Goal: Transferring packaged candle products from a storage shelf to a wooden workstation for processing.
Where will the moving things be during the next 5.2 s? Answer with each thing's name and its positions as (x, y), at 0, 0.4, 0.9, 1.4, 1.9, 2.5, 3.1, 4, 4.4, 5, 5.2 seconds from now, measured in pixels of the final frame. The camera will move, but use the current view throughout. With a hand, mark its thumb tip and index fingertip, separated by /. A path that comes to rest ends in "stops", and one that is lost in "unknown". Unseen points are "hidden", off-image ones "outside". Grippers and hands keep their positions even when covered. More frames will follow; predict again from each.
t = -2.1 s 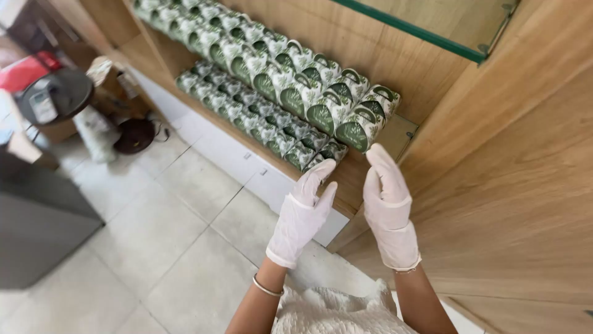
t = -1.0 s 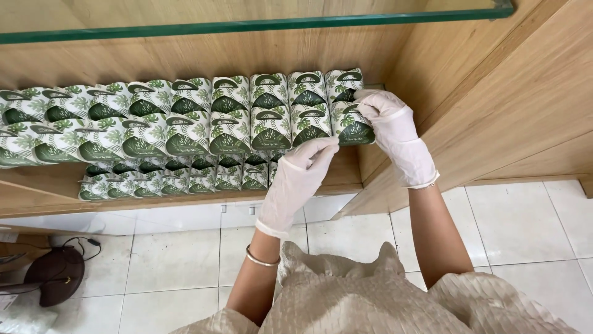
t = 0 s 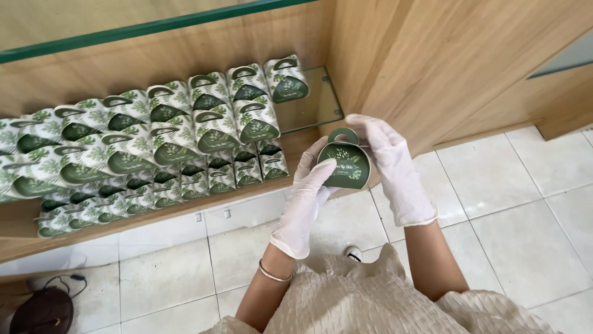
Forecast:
green and white leaf-print gift box: (343, 163) (372, 163) (404, 163) (411, 158) (397, 164) (422, 168) (522, 203) outside outside outside outside
left hand: (331, 164)/(328, 140) (362, 173)/(344, 138) (376, 191)/(361, 152) (406, 200)/(380, 146) (385, 174)/(371, 153) (400, 171)/(408, 158) (494, 199)/(490, 182) outside outside outside outside
right hand: (370, 124)/(350, 120) (406, 168)/(376, 153) (417, 174)/(414, 149) (412, 191)/(444, 157) (407, 207)/(468, 174) (487, 184)/(447, 157) (578, 188)/(525, 164) outside outside outside outside

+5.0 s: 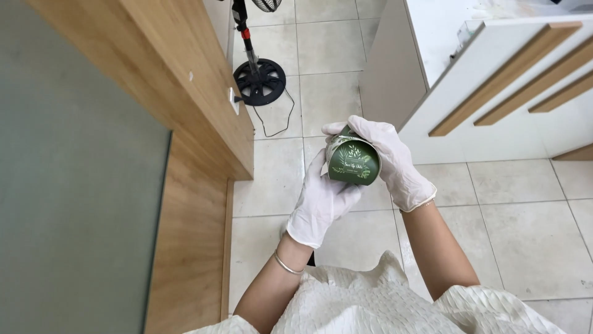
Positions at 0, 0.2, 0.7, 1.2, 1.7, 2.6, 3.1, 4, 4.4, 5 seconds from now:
green and white leaf-print gift box: (352, 159) (338, 85) outside outside outside outside outside outside outside outside
left hand: (332, 155)/(351, 145) (321, 92)/(340, 86) outside outside outside outside outside outside outside outside
right hand: (353, 116)/(334, 130) (339, 49)/(323, 67) outside outside outside outside outside outside outside outside

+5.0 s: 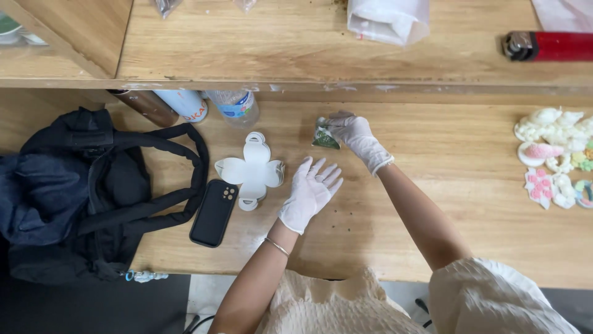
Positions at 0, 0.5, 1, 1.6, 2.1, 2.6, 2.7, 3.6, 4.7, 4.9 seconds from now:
green and white leaf-print gift box: (326, 135) (326, 115) (329, 100) (319, 96) (310, 81) (332, 76) stops
black smartphone: (214, 212) (214, 212) (214, 212) (214, 212) (214, 212) (214, 212) (214, 212) (259, 117) (228, 155) (211, 182)
white unfolded petal-shaped box blanks: (250, 172) (250, 172) (250, 172) (250, 172) (250, 172) (250, 172) (250, 172) (321, 91) (246, 100) (189, 105)
left hand: (309, 158)/(326, 157) (312, 158)/(331, 159) (311, 159)/(333, 159) (308, 161)/(329, 159) (305, 161)/(324, 159) (296, 166)/(298, 166) (305, 169)/(299, 168) (277, 130)/(243, 99) (241, 157)/(222, 157) (214, 184)/(219, 180)
right hand: (331, 133)/(329, 119) (355, 86)/(339, 77) (326, 85)/(335, 64) (320, 78)/(324, 67) (309, 77)/(313, 63) (337, 79)/(351, 63) (338, 99)/(351, 86) (364, 115)/(365, 101) (288, 144)/(303, 119) (303, 156)/(322, 134)

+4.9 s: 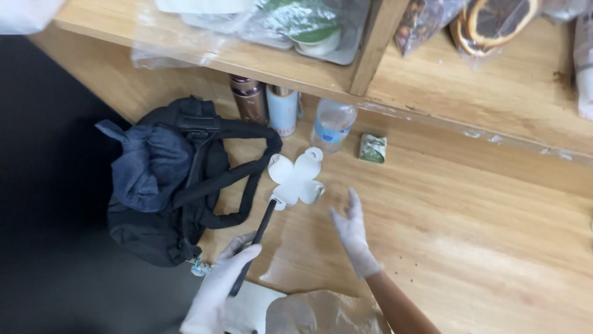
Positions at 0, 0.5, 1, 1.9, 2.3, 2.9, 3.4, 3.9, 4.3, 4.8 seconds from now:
black smartphone: (254, 246) outside outside hidden hidden hidden hidden hidden hidden hidden
left hand: (256, 248)/(256, 240) outside/(254, 6) outside outside outside outside unknown
right hand: (331, 212)/(350, 190) (357, 267)/(367, 243) (359, 279)/(361, 264) outside outside outside unknown

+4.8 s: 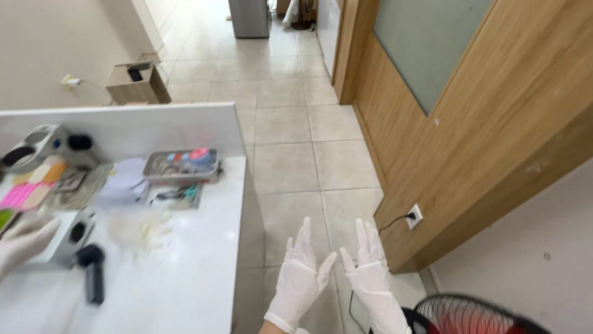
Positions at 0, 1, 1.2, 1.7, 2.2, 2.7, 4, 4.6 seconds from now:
left hand: (334, 256)/(304, 221) (299, 78)/(280, 62) (293, 60)/(276, 43) (278, 14)/(261, 1) outside outside outside outside
right hand: (343, 252)/(362, 221) (316, 78)/(325, 65) (311, 60)/(320, 48) (294, 16)/(301, 5) outside outside outside outside

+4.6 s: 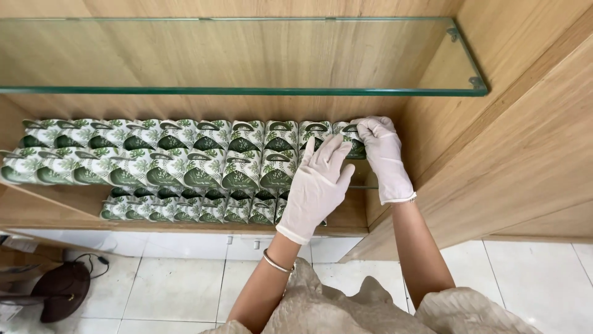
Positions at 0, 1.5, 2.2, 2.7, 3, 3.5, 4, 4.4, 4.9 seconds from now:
green and white leaf-print gift box: (349, 139) outside outside outside outside outside outside outside outside
left hand: (350, 167)/(347, 145) outside outside outside outside outside outside outside outside
right hand: (359, 126)/(354, 124) outside outside outside outside outside outside outside outside

